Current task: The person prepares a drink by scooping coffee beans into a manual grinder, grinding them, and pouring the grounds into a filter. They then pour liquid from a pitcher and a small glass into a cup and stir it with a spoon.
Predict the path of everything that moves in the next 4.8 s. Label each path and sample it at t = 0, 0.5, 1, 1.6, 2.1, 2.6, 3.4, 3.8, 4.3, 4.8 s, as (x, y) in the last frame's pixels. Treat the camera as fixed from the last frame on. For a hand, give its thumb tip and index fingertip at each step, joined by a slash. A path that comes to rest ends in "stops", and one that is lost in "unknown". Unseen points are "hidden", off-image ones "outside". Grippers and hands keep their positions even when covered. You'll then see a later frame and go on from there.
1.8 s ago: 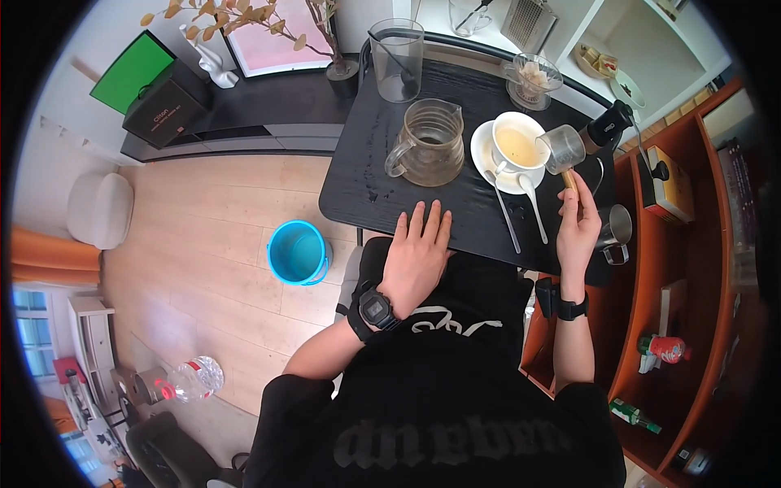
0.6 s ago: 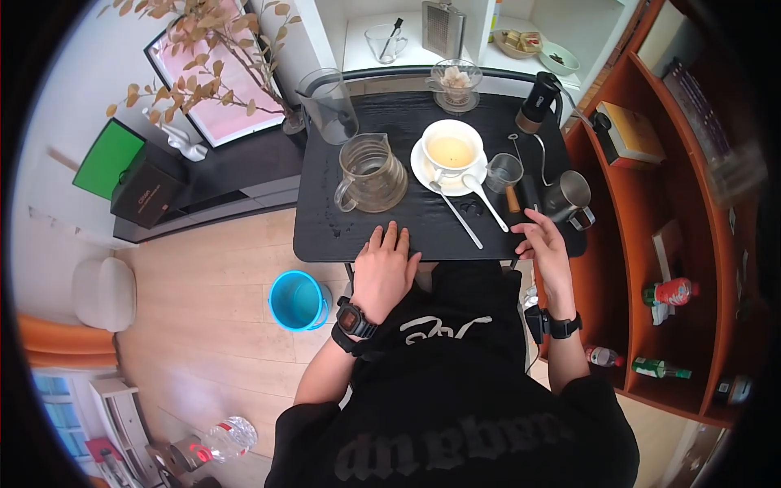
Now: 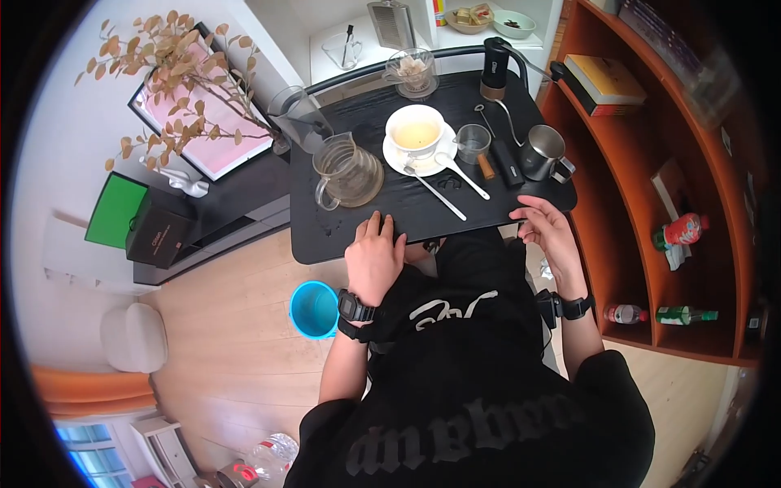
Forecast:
right hand: (530, 210)/(520, 199) (562, 214)/(553, 205) (552, 217)/(542, 211) (538, 207)/(526, 206) (544, 215)/(532, 213) (552, 215)/(539, 213) (539, 203)/(528, 202) (535, 200)/(523, 201) (530, 190)/(519, 189) (526, 190)/(517, 190)

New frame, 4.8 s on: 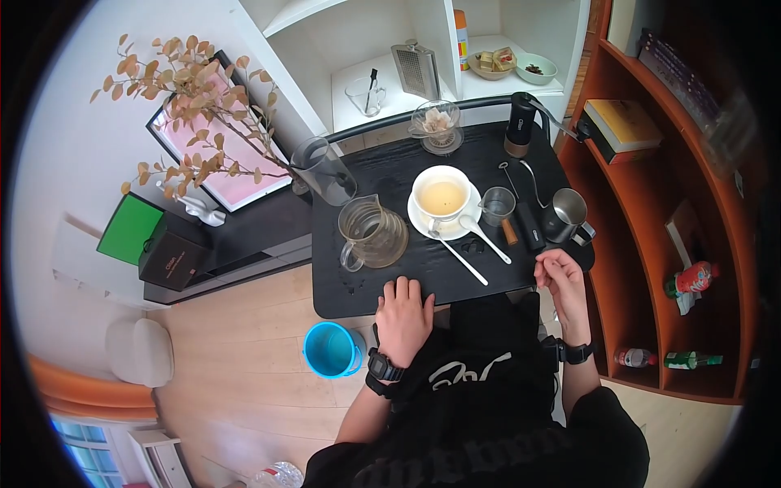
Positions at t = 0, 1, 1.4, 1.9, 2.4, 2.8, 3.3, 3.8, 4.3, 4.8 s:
small glass cup with wooden handle: (498, 205) (498, 205) (498, 205) (498, 205) (498, 205) (498, 205) (498, 205) (498, 205) (495, 177) (494, 167)
ribbed glass pitcher with handle: (372, 233) (372, 233) (372, 233) (372, 233) (372, 233) (372, 233) (366, 220) (360, 211) stops
left hand: (432, 297)/(415, 295) (433, 297)/(410, 290) (434, 295)/(410, 287) (428, 300)/(405, 282) (428, 305)/(409, 284) (387, 260)/(338, 230) (382, 225)/(334, 197) (412, 227)/(374, 179) (450, 218)/(424, 160) (444, 218)/(425, 163)
right hand: (548, 259)/(539, 259) (519, 246)/(512, 244) (488, 215)/(483, 204) (440, 215)/(429, 151) (443, 220)/(426, 159) (442, 224)/(432, 158) (435, 207)/(438, 150) (494, 208)/(490, 168) (496, 195)/(493, 163) (490, 244)/(498, 225)

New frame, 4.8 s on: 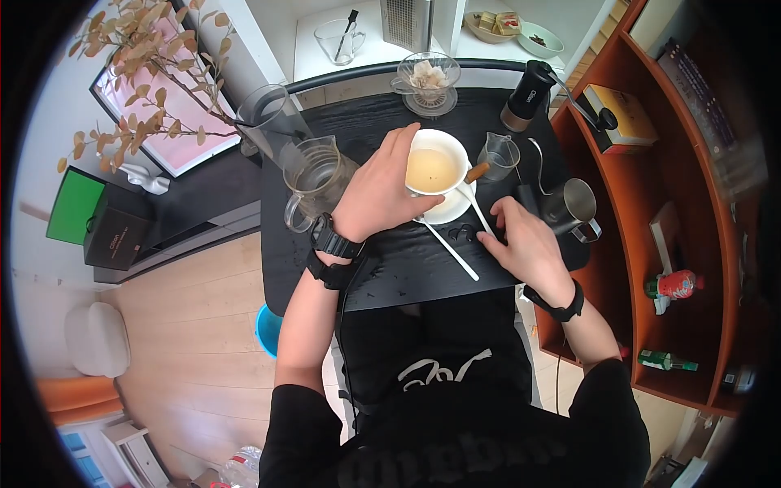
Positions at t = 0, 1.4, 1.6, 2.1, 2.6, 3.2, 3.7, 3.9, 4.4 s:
white ceramic spoon: (480, 213) (442, 147) (436, 153) (445, 155) (446, 145) (440, 149) (443, 161) (450, 153) (449, 147)
right hand: (488, 233)/(499, 211) (446, 143)/(444, 142) (442, 151)/(440, 148) (451, 147)/(450, 149) (452, 144)/(451, 144) (448, 147)/(448, 148) (449, 151)/(449, 151) (450, 142)/(452, 144) (449, 145)/(451, 144)

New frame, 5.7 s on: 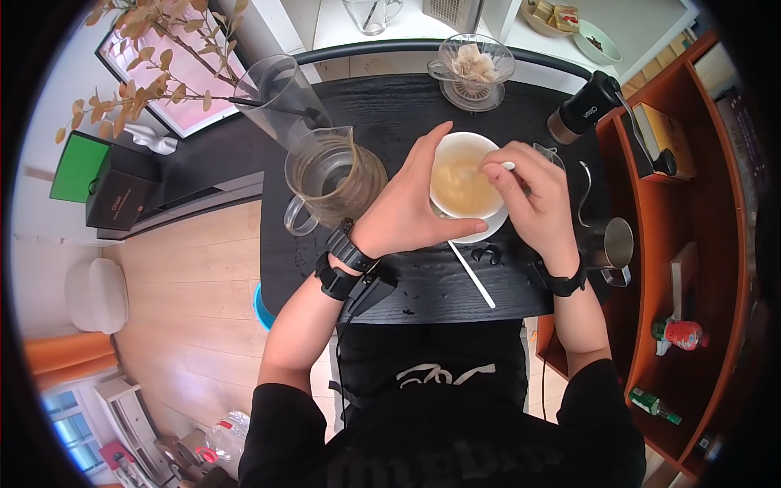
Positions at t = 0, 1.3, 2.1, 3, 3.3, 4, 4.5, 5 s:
white ceramic spoon: (482, 170) (493, 175) (494, 164) (492, 178) (493, 179) (490, 162) (483, 172) (497, 175)

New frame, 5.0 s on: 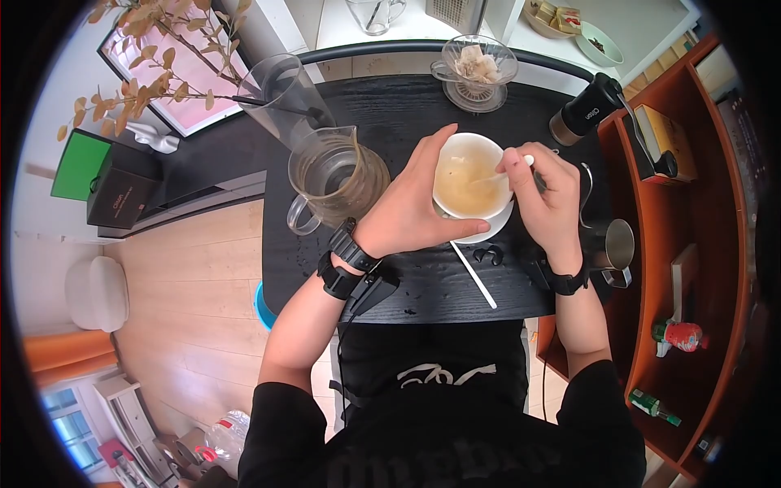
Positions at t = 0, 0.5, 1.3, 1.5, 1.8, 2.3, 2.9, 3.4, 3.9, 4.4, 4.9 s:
right hand: (504, 158)/(504, 165) (504, 156)/(504, 165) (498, 161)/(500, 164) (498, 165)/(500, 168) (496, 168)/(498, 170) (498, 165)/(500, 164) (497, 163)/(501, 164) (494, 171)/(495, 172) (498, 167)/(499, 167) (504, 157)/(500, 167) (502, 161)/(498, 169)

